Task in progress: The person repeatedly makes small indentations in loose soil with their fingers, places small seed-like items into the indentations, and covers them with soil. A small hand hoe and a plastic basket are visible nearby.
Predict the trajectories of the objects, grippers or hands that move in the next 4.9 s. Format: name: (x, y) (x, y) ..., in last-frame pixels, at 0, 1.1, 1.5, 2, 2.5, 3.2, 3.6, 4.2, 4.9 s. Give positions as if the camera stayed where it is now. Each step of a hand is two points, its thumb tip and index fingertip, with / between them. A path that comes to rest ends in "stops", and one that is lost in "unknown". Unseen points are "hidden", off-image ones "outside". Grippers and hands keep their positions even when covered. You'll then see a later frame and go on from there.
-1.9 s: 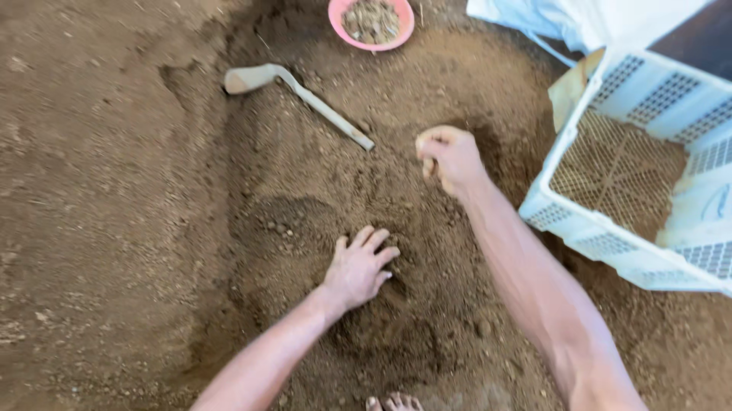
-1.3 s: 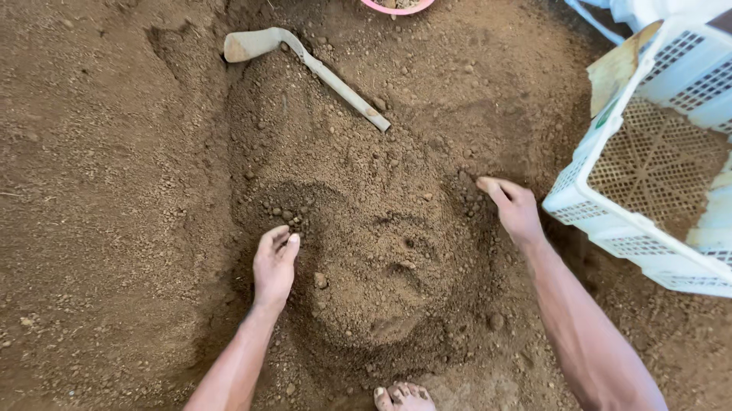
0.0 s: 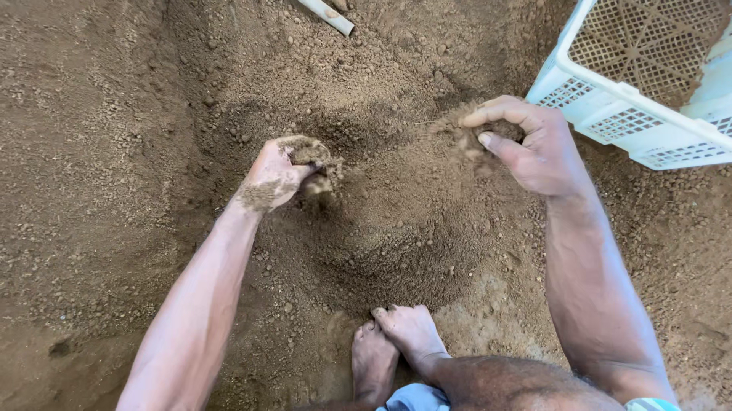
left hand: (325, 160)/(327, 142) (352, 198)/(353, 191) (357, 191)/(357, 187) stops
right hand: (480, 134)/(462, 124) (463, 158)/(456, 154) (455, 161)/(453, 162) (451, 175)/(446, 172) (443, 160)/(443, 162) (432, 162)/(432, 156) (442, 149)/(443, 152) (433, 165)/(433, 160) (430, 145)/(430, 146)

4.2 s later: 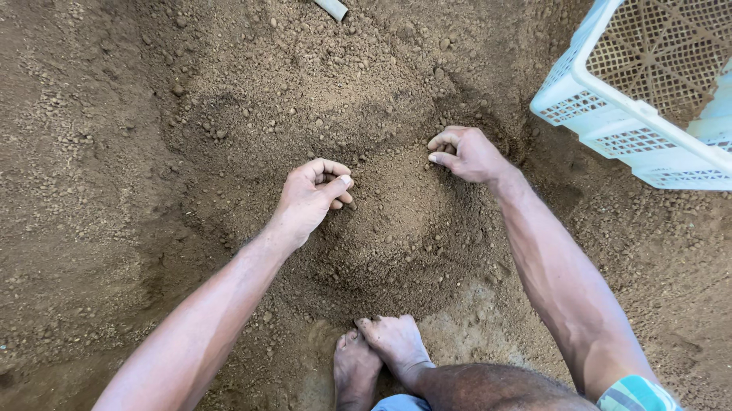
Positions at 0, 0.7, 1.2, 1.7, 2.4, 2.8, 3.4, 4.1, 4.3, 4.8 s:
left hand: (349, 180)/(349, 176) (347, 179)/(348, 174) (346, 179)/(348, 176) (343, 176)/(345, 172) (335, 169)/(337, 167) (329, 157)/(329, 152) (328, 139)/(314, 129) stops
right hand: (431, 158)/(430, 152) (430, 136)/(430, 138) (420, 140)/(423, 142) (410, 120)/(410, 121) (436, 52)/(435, 53) (433, 54)/(434, 53) outside (354, 2)/(354, 2) (354, 9)/(357, 7) outside

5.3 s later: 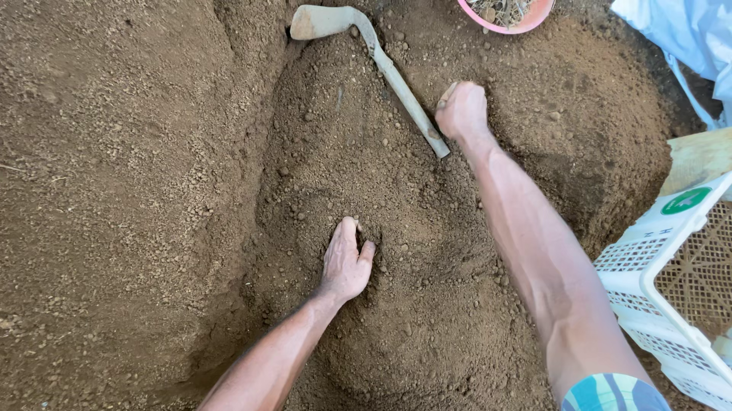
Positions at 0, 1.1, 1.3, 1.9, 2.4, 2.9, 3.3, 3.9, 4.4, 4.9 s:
left hand: (368, 243)/(358, 231) (344, 232)/(340, 241) (357, 230)/(343, 241) (356, 246)/(356, 238) (341, 238)/(336, 231) (339, 240)/(335, 234) (336, 242)/(334, 236) (337, 240)/(335, 234) (329, 242)/(325, 236) (323, 245)/(323, 237)
right hand: (453, 105)/(449, 112) (425, 327)/(397, 296) (480, 291)/(457, 282) (464, 296)/(474, 300) (454, 228)/(449, 228) (407, 246)/(403, 247) (402, 251)/(404, 249) (409, 257)/(411, 257) (468, 192)/(463, 194) (408, 271)/(410, 273)

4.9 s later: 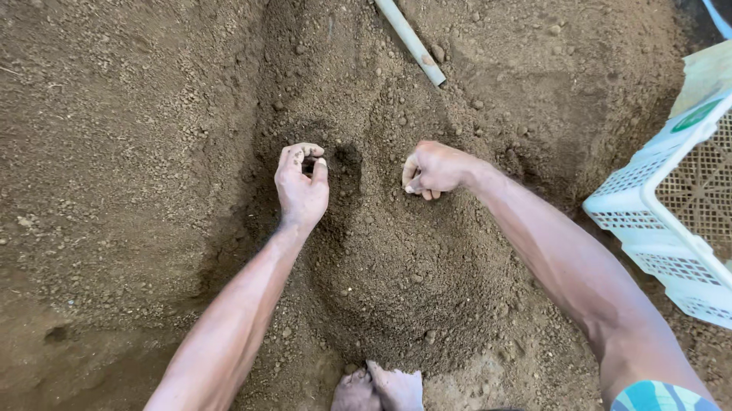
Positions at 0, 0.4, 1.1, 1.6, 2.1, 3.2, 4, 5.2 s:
left hand: (321, 163)/(320, 155) (305, 167)/(308, 149) (320, 113)/(308, 93) (378, 157)/(370, 162) (309, 127)/(312, 113) (392, 179)/(392, 186) (366, 224)/(360, 225) (313, 171)/(310, 161)
right hand: (407, 190)/(409, 193) (410, 194)/(406, 199) (536, 55)/(510, 64) (419, 166)/(418, 163) (494, 88)/(474, 77) (535, 180)/(518, 163) (476, 206)/(465, 205) (534, 140)/(517, 134)

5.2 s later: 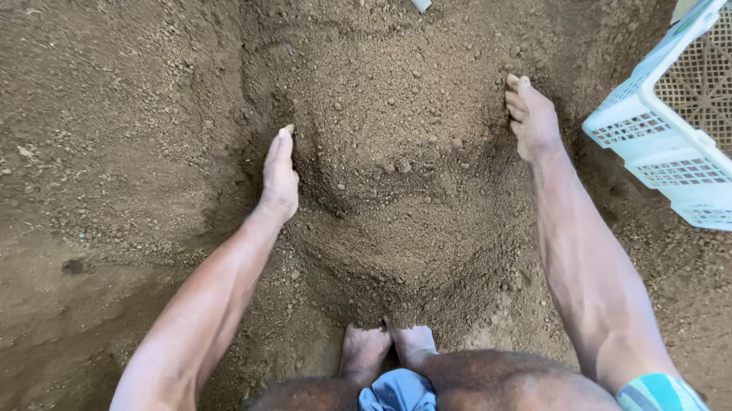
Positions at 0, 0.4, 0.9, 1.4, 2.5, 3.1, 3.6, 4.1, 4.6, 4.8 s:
left hand: (287, 134)/(288, 126) (299, 138)/(302, 136) (303, 140)/(302, 135) (308, 141)/(306, 135) (295, 141)/(302, 140) (375, 137)/(393, 145) (324, 159)/(323, 148) (324, 195)/(337, 194) (364, 166)/(377, 162) (373, 173)/(369, 171)
right hand: (524, 79)/(509, 77) (445, 165)/(443, 173) (410, 186)/(409, 184) (415, 182)/(412, 179) (536, 80)/(521, 77) (416, 184)/(415, 155) (523, 150)/(505, 126) (509, 169)/(493, 164) (482, 209)/(478, 201) (484, 207)/(481, 202)

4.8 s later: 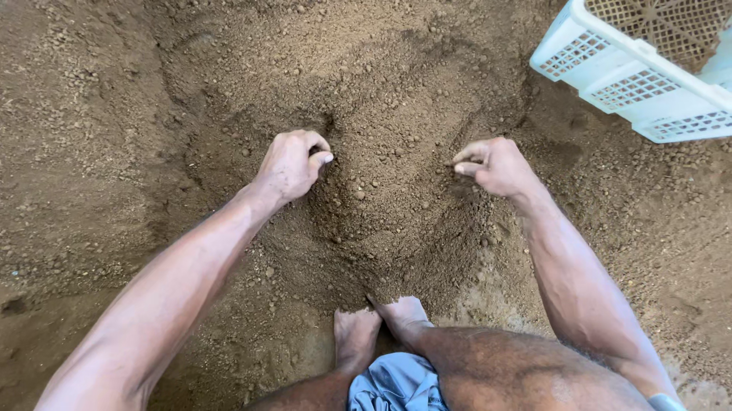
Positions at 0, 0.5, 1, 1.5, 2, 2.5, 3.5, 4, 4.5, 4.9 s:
left hand: (333, 152)/(329, 150) (332, 143)/(338, 141) (349, 140)/(345, 129) outside outside outside outside outside outside (286, 32)/(280, 32)
right hand: (457, 167)/(454, 163) (434, 120)/(430, 116) (448, 65)/(449, 61) outside outside outside outside outside outside (381, 21)/(379, 25)

